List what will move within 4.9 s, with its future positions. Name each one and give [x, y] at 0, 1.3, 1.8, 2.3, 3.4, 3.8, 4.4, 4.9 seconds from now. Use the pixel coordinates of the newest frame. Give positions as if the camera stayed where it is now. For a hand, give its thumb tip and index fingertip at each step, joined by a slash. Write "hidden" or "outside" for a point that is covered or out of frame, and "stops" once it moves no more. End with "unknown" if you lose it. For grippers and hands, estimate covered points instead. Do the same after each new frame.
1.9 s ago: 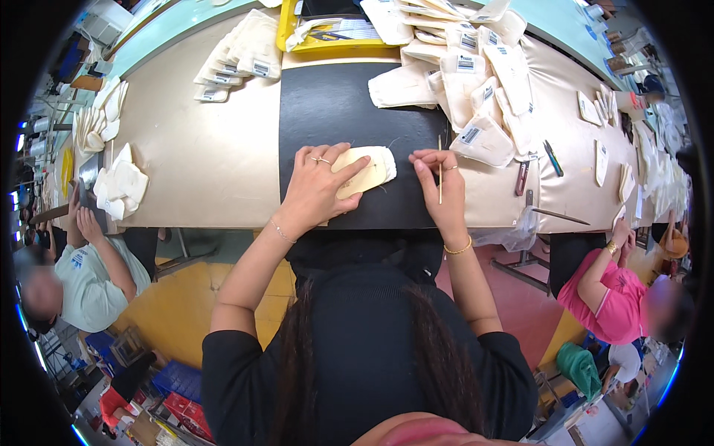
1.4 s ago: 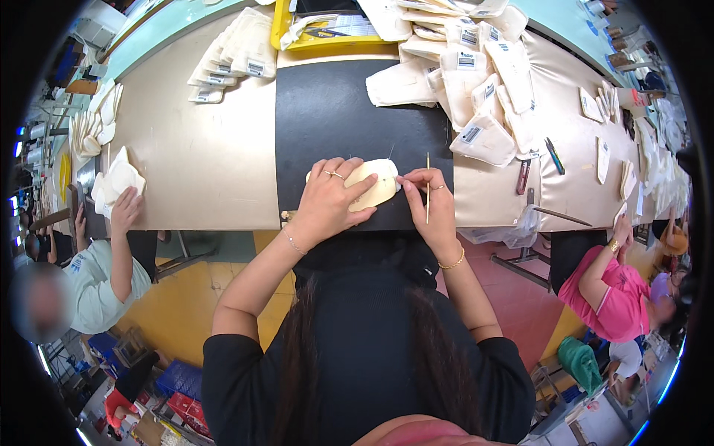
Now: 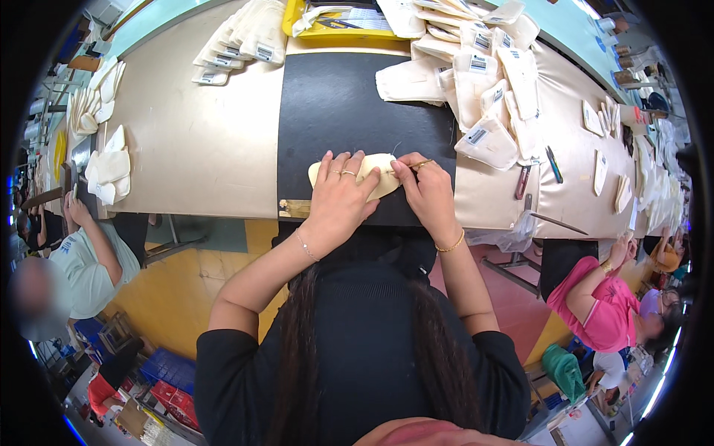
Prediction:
pale yellow template: [354, 176] [256, 140] [328, 175] [364, 177] [361, 174] [365, 174] [250, 144] [346, 168]
thin marking pen: [411, 167] [506, 151] [438, 160] [442, 196] [414, 173] [431, 166] [500, 139] [430, 171]
cream fabric shoe tongue: [361, 173] [252, 143] [244, 139] [244, 139] [244, 139] [244, 139] hidden hidden
cream fabric shoe tongue: [488, 143] [480, 147] [376, 180] [375, 174] [371, 170] [375, 171] [245, 150] [243, 146]
cream fabric shoe tongue: hidden hidden [491, 114] [491, 114] [491, 114] [491, 114] [503, 109] [387, 171]
left hand: [371, 201]/[376, 170] [282, 155]/[264, 130] [342, 197]/[338, 163] [376, 202]/[384, 173] [374, 200]/[384, 172] [374, 199]/[382, 173] [260, 149]/[245, 130] [358, 192]/[359, 160]
right hand: [393, 164]/[398, 166] [485, 149]/[501, 131] [414, 160]/[414, 154] [430, 187]/[426, 173] [396, 172]/[405, 174] [419, 158]/[418, 163] [481, 127]/[489, 111] [412, 180]/[412, 163]

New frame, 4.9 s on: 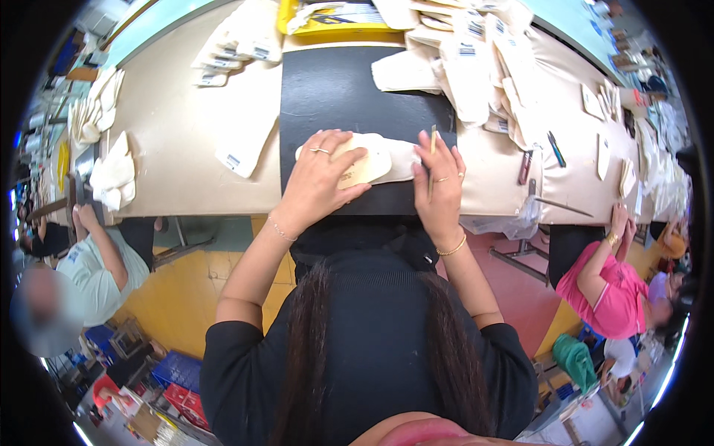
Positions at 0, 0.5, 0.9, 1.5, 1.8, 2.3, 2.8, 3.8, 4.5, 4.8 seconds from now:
pale yellow template: [348, 159] [373, 165] [372, 164] [374, 164] [372, 163] [373, 162] [364, 165] [365, 168] [374, 173] [373, 172]
thin marking pen: [432, 158] [446, 176] [444, 173] [444, 176] [432, 167] [427, 166] [489, 94] [445, 179] [442, 182] [447, 187]
cream fabric shoe tongue: [388, 159] [382, 162] [383, 160] [384, 161] [380, 160] [380, 159] [373, 164] [247, 141] stops
cream fabric shoe tongue: [467, 80] [467, 80] [467, 80] [467, 80] [467, 80] [467, 80] [467, 77] [387, 165] stops
left hand: [361, 183]/[361, 151] [381, 188]/[390, 159] [383, 187]/[393, 159] [386, 188]/[396, 159] [386, 188]/[396, 159] [387, 188]/[395, 159] [375, 185]/[383, 152] [371, 192]/[387, 157] [384, 196]/[401, 162] [385, 195]/[401, 162]
right hand: [414, 169]/[414, 151] [437, 172]/[433, 166] [437, 169]/[428, 160] [435, 167]/[428, 158] [418, 157]/[418, 162] [411, 159]/[413, 161] [448, 105]/[465, 84] [432, 180]/[428, 162] [437, 177]/[430, 162] [432, 172]/[424, 170]

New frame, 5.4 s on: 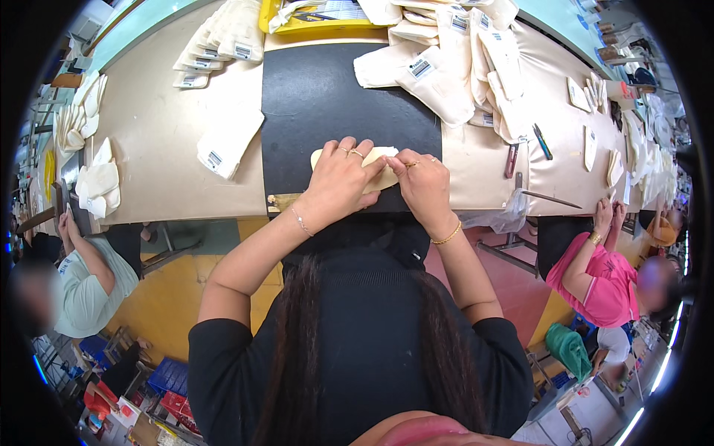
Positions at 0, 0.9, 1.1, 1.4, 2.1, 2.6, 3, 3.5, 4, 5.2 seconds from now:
pale yellow template: [355, 167] [234, 129] [239, 132] [294, 136] [357, 169] stops
thin marking pen: [411, 164] [483, 111] [460, 120] [454, 140] [433, 165] [433, 164] [440, 156] [430, 167] [430, 167] [414, 167]
cream fabric shoe tongue: [363, 163] [228, 135] stops
cream fabric shoe tongue: [435, 86] [435, 86] [418, 96] [402, 110] [370, 164] stops
left hand: [369, 194]/[379, 162] [258, 141]/[241, 115] [256, 140]/[244, 116] [309, 158]/[300, 124] [369, 196]/[377, 165] [371, 191]/[383, 164] [370, 191]/[383, 165] [368, 193]/[377, 164] [369, 192]/[381, 165] [370, 195]/[380, 170]
right hand: [389, 158]/[398, 165] [455, 101]/[469, 106] [434, 111]/[454, 115] [431, 124]/[447, 130] [412, 164]/[422, 167] [417, 161]/[417, 159] [432, 150]/[425, 138] [420, 158]/[412, 152] [422, 160]/[412, 154] [396, 162]/[401, 164]

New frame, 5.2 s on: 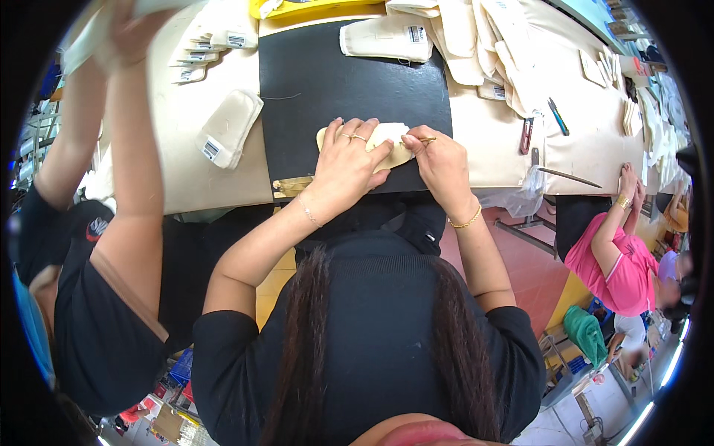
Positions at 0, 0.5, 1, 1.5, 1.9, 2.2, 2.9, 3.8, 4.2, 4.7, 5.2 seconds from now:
pale yellow template: [364, 146] [367, 144] [355, 139] [241, 116] [214, 118] [335, 146] [325, 159] [354, 156] [353, 152] stops
thin marking pen: [424, 140] [418, 133] [460, 122] [426, 126] [433, 127] [427, 122] [415, 111] [432, 144] [429, 147] [432, 147] [413, 138]
cream fabric shoe tongue: [374, 140] [375, 139] [361, 135] [244, 118] [232, 123] [223, 132] stops
cream fabric shoe tongue: [385, 39] [385, 39] [385, 39] [385, 39] [385, 39] [385, 39] [373, 130] [374, 139] [366, 144] stops
left hand: [380, 172]/[389, 146] [381, 170]/[389, 142] [376, 161]/[378, 126] [268, 125]/[240, 101] [242, 120]/[218, 98] [362, 166]/[359, 130] [325, 135]/[322, 121] [379, 173]/[375, 138] [376, 174]/[380, 142] stops
right hand: [404, 136]/[410, 138] [403, 129]/[410, 134] [447, 112]/[440, 105] [413, 118]/[405, 113] [417, 119]/[406, 113] [398, 75]/[396, 58] [395, 119]/[399, 97] [416, 149]/[411, 136] [413, 151]/[408, 140] [416, 143]/[409, 138] [395, 135]/[398, 134]

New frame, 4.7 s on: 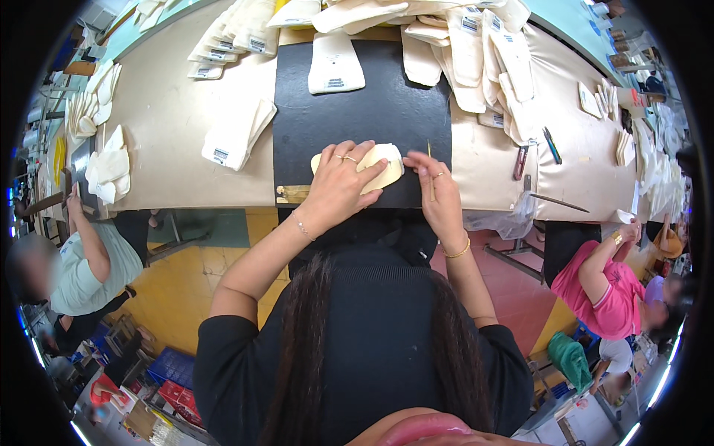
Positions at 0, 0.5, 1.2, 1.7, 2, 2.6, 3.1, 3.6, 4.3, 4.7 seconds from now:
pale yellow template: [358, 168] [357, 166] [358, 172] [235, 121] [366, 175] [375, 169] stops
thin marking pen: [431, 171] [414, 160] [433, 153] [446, 159] [424, 142] [412, 145] hidden hidden [532, 38] [497, 41]
cream fabric shoe tongue: [367, 163] [367, 160] [367, 166] [241, 122] [236, 130] [241, 133] [501, 133] [582, 146] [582, 138] [582, 138]
cream fabric shoe tongue: hidden hidden hidden hidden hidden [522, 64] [522, 64] [522, 64] [517, 64] [508, 58]
left hand: [374, 192]/[386, 163] [376, 189]/[385, 162] [379, 191]/[385, 164] [264, 127]/[247, 99] [379, 180]/[374, 136] [235, 142]/[228, 118] [484, 163]/[472, 80] outside unknown
right hand: [416, 166]/[410, 160] [397, 156]/[400, 156] [418, 142]/[411, 154] [433, 144]/[423, 145] [394, 146]/[407, 145] [390, 148]/[395, 142] [480, 158]/[500, 110] [581, 140]/[591, 152] [504, 54]/[515, 33] [495, 65]/[521, 44]

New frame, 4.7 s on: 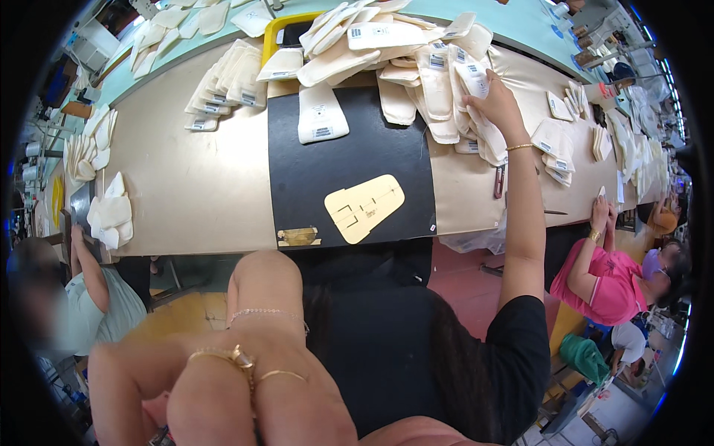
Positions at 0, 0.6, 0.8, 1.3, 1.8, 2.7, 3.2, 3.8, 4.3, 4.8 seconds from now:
pale yellow template: [364, 209] [364, 209] [367, 205] [352, 232] [356, 187] [358, 191] [356, 189] [356, 189] [356, 188] [325, 188]
thin marking pen: [463, 72] [404, 97] [398, 103] [400, 148] [442, 182] [420, 183] [406, 184] [404, 177] [396, 176] hidden
cream fabric shoe tongue: [475, 85] [374, 136] [374, 140] [359, 182] [364, 182] [364, 186] [362, 184] [360, 186] [362, 185] [332, 184]
right hand: [465, 93]/[487, 68] [380, 124]/[377, 105] [383, 127]/[375, 114] [370, 156]/[381, 116] [417, 179]/[440, 154] [423, 180]/[419, 160] [405, 176]/[398, 178] [385, 177]/[397, 179] [381, 173]/[397, 177] [429, 121]/[436, 109]

